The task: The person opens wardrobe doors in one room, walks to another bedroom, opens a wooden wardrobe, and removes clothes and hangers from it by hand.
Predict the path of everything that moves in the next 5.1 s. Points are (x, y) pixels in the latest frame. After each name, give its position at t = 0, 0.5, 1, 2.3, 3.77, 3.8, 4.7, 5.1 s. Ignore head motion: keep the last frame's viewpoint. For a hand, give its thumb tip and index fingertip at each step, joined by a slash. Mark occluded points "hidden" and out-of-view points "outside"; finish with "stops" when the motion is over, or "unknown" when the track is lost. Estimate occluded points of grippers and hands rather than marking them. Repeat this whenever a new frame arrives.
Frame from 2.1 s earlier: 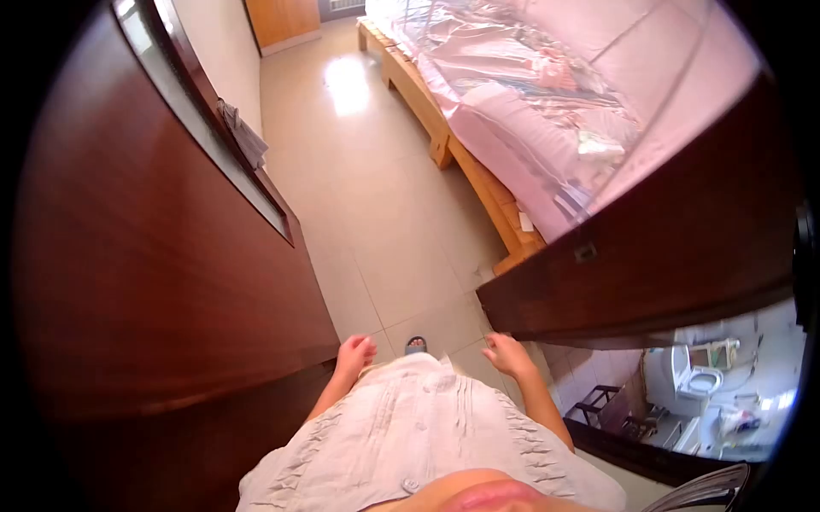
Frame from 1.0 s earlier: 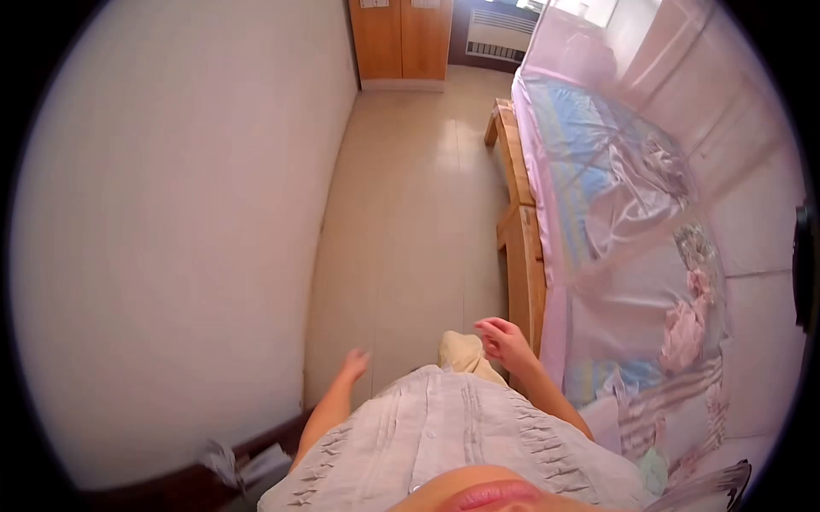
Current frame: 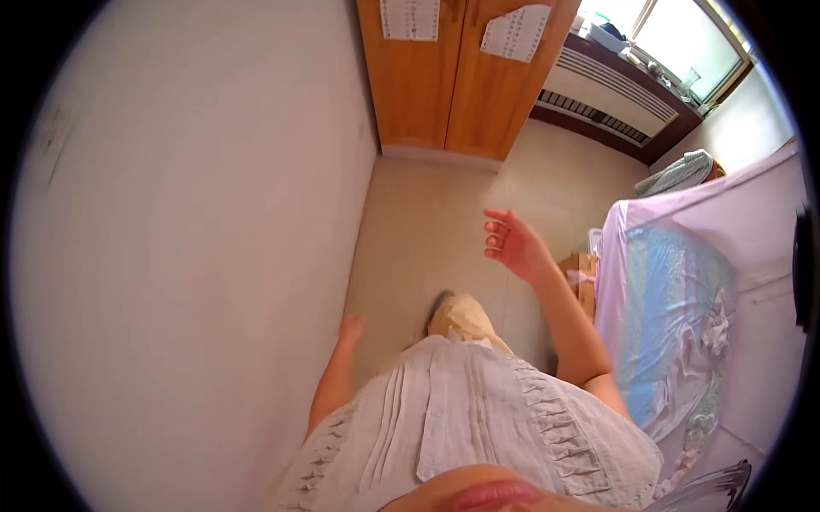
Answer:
left wooden wardrobe door: (413, 67) (413, 67) (413, 67) (350, 21) (345, 52) stops
right wooden wardrobe door: (500, 77) (500, 77) (512, 19) (598, 66) stops
stuffed white plastic bag with red ties: hidden hidden hidden (501, 50) (498, 38) (498, 38) (494, 55) (485, 43)
left hand: (362, 326)/(356, 324) (391, 150)/(388, 155) (430, 37)/(427, 34) (377, 36)/(367, 36) (504, 38)/(484, 30) (505, 39)/(484, 30) (489, 87)/(482, 89) (477, 77)/(463, 67)
right hand: (513, 210)/(487, 213) (471, 7)/(469, 11) (465, 18)/(477, 18) (570, 119)/(574, 124) (499, 28)/(495, 22) (497, 27)/(494, 22) (502, 30)/(504, 26) (496, 31)/(499, 33)

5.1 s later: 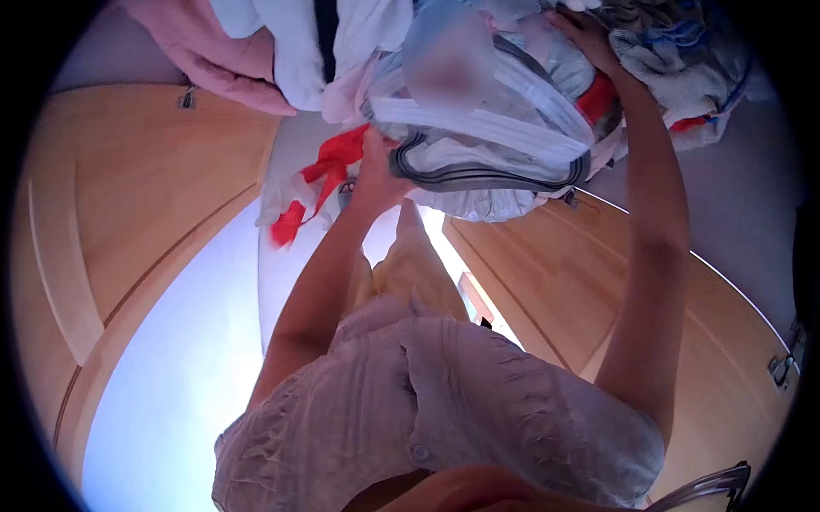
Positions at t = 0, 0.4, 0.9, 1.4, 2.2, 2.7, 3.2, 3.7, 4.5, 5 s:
stuffed white plastic bag with red ties: (480, 128) (484, 117) (487, 123) (485, 115) (459, 117) (430, 133) (427, 192) (315, 290) (316, 329) (316, 329)
left hand: (423, 174)/(397, 128) (413, 192)/(410, 154) (430, 81)/(414, 46) (466, 160)/(465, 134) (457, 202)/(445, 184) (414, 280)/(413, 263) (402, 378)/(409, 362) (330, 403)/(330, 388) (308, 388)/(315, 388) (360, 316)/(348, 312)
right hand: (551, 19)/(553, 14) (524, 116)/(534, 90) (518, 173)/(513, 151) (551, 163)/(560, 143) (595, 49)/(598, 49) (584, 50)/(586, 45) (545, 162)/(547, 147) (372, 303)/(376, 284) (424, 210)/(428, 200) (423, 137)/(415, 109)

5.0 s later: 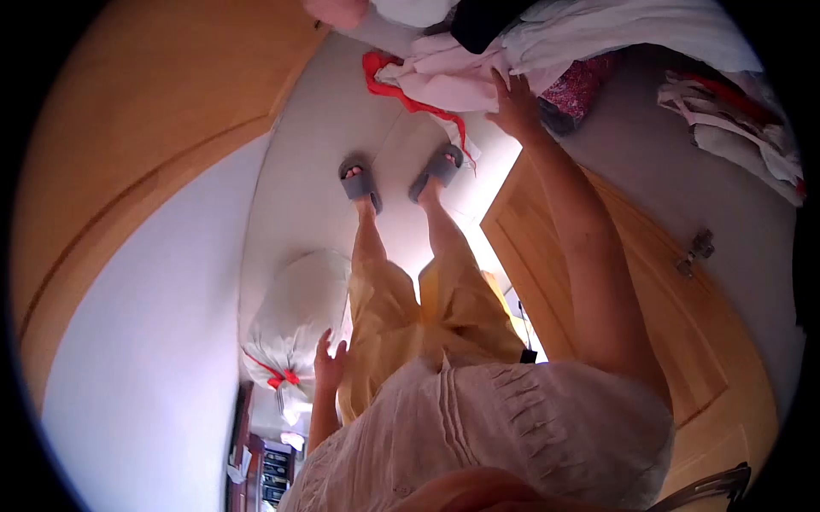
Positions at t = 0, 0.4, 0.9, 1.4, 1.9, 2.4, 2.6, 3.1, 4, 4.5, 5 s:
red and white garment: (407, 97) (407, 97) (407, 97) (421, 98) (414, 111) (508, 151) (503, 149) (574, 229) (676, 444) (710, 485) (756, 382)
light pink patterned top: (455, 74) (446, 74) (371, 178) (345, 217) (338, 203) (356, 221) (365, 215) (462, 225) outside hidden hidden
left hand: (344, 344)/(330, 332) (307, 294)/(299, 280) (343, 204)/(345, 201) (336, 254)/(329, 243) (330, 249)/(320, 241) (345, 262)/(329, 254) (355, 253)/(347, 245) (414, 278)/(405, 251) (134, 328)/(165, 194) (567, 487)/(623, 436) (718, 381)/(759, 311)
right hand: (489, 114)/(489, 71) (490, 81)/(496, 62) (348, 261)/(342, 242) (415, 111)/(432, 91) (420, 136)/(421, 129) (508, 179)/(500, 175) (495, 180)/(486, 181) (595, 228)/(564, 220) (665, 449)/(671, 405) (706, 507)/(730, 451) (767, 384)/(758, 371)

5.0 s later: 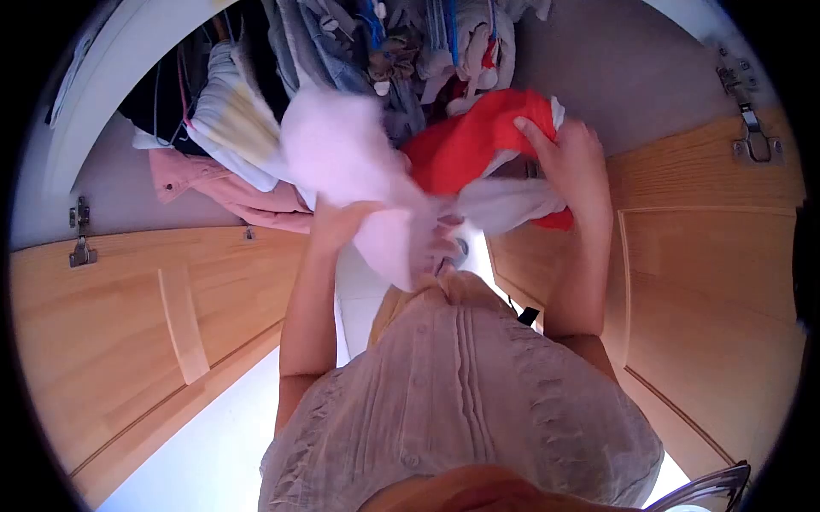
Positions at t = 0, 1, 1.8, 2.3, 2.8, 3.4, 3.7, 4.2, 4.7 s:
red and white garment: (493, 147) (480, 27) (471, 44) (442, 72) (426, 88) (426, 111) (410, 110) (440, 118) (452, 114)
light pink patterned top: (359, 179) (433, 124) (442, 135) (441, 150) (417, 188) (392, 206) (385, 217) (372, 233) (427, 219)
blue wire hanger: (452, 32) (419, 20) (462, 31) (452, 37) (454, 36) (469, 43) (472, 45) (477, 50) (482, 54)
left hand: (392, 208)/(380, 170) (425, 60)/(417, 59) (455, 41)/(437, 23) (449, 97)/(442, 82) (425, 141)/(429, 123) (412, 176)/(406, 165) (405, 161)/(418, 173) (418, 180)/(413, 150) (449, 181)/(443, 177)
right hand: (521, 124)/(540, 130) (515, 8)/(499, 4) (446, 22)/(459, 36) (439, 24)/(448, 46) (452, 22)/(463, 46) (479, 37)/(465, 44) (477, 38)/(471, 50) (471, 24)/(465, 46) (475, 26)/(461, 38)

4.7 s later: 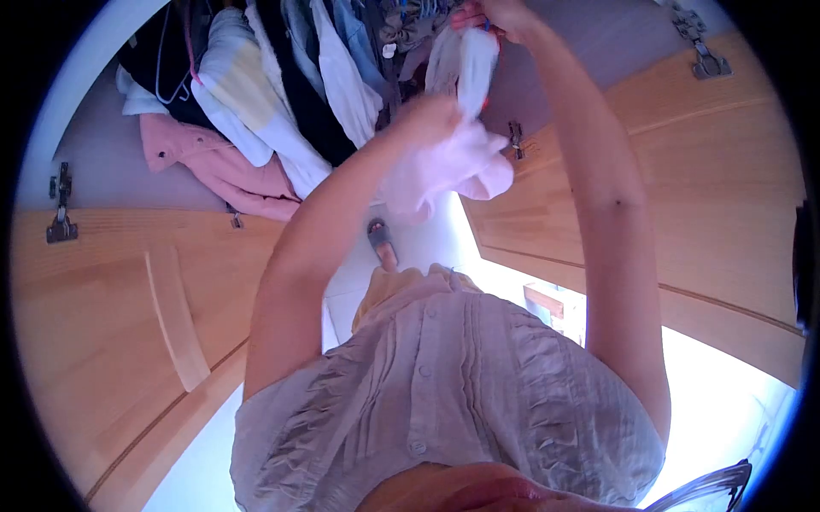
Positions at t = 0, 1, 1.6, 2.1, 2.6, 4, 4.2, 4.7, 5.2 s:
red and white garment: (464, 67) (465, 107) stops
light pink patterned top: (442, 166) (409, 174) (482, 263) (471, 233) (428, 224) (381, 213) (377, 188) (425, 203) (498, 269)
gray wire hanger: hidden hidden hidden hidden hidden outside (519, 3) (561, 213) (557, 300)
blue wire hanger: (482, 22) hidden hidden hidden outside outside outside hidden hidden
left hand: (463, 127)/(453, 127) (339, 109)/(349, 109) (444, 248)/(413, 219) (356, 164)/(366, 156) (274, 206)/(273, 187) (357, 210)/(379, 196) (354, 189)/(371, 172) (405, 120)/(400, 102) (502, 222)/(505, 194)
right hand: outside/(462, 9) (469, 144)/(467, 113) (514, 127)/(481, 102) (574, 114)/(583, 100) (531, 105)/(524, 93) outside (516, 31)/(512, 29) (580, 262)/(574, 257) (587, 346)/(583, 336)

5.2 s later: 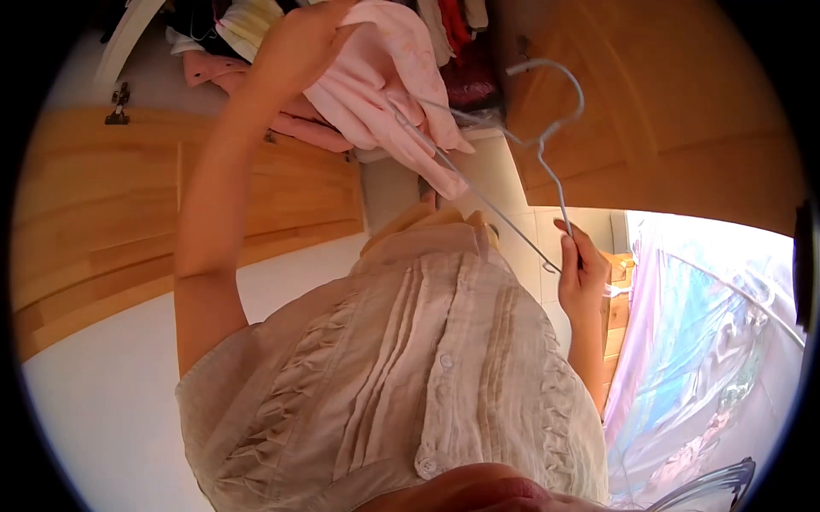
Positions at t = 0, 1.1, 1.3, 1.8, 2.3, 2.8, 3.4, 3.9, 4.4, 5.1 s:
light pink patterned top: (384, 90) (407, 99) (400, 103) (338, 146) (379, 126) (389, 128) (377, 130) (402, 126) (423, 55) outside
gray wire hanger: (512, 160) (432, 139) (419, 103) (327, 139) (305, 86) (346, 112) (337, 72) (336, 114) outside outside
left hand: (357, 37)/(358, 19) (367, 77)/(337, 22) (341, 93)/(340, 52) (278, 154)/(268, 124) (261, 108)/(238, 104) (303, 125)/(281, 113) (305, 93)/(281, 92) (335, 117)/(327, 97) (338, 158)/(332, 138) outside
right hand: (567, 235)/(563, 222) (507, 186)/(504, 177) (512, 159)/(503, 145) (421, 148)/(422, 143) (484, 50)/(496, 40) (491, 46)/(487, 50) outside (481, 122)/(463, 64) (569, 82)/(555, 95) (620, 28)/(586, 19)

